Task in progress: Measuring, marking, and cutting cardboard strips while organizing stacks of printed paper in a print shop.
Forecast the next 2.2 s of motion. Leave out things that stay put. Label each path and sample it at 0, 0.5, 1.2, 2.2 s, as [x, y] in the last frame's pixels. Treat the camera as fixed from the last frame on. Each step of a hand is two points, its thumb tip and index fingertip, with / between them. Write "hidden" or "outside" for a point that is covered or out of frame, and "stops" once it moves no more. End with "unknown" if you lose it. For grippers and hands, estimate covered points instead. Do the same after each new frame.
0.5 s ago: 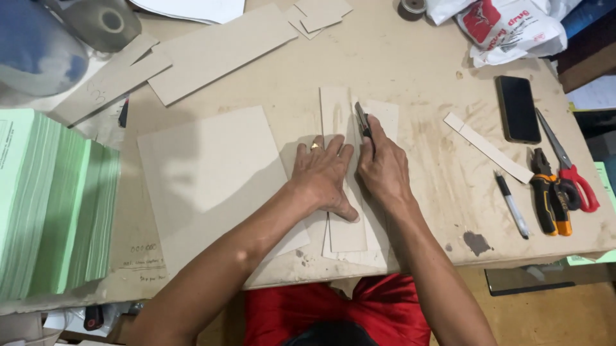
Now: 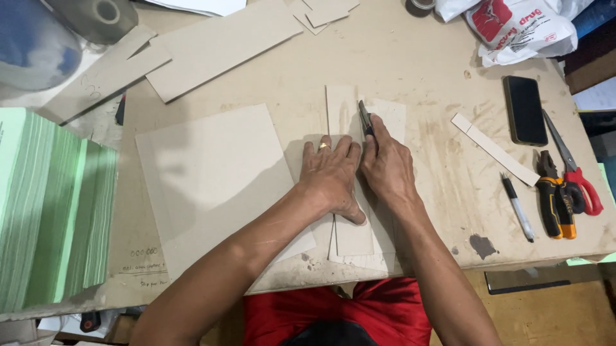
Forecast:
utility knife: [366, 119] [368, 140] [381, 274] [373, 124]
right hand: [371, 139]/[374, 116] [371, 161]/[370, 138] [383, 318]/[389, 276] [378, 145]/[380, 119]

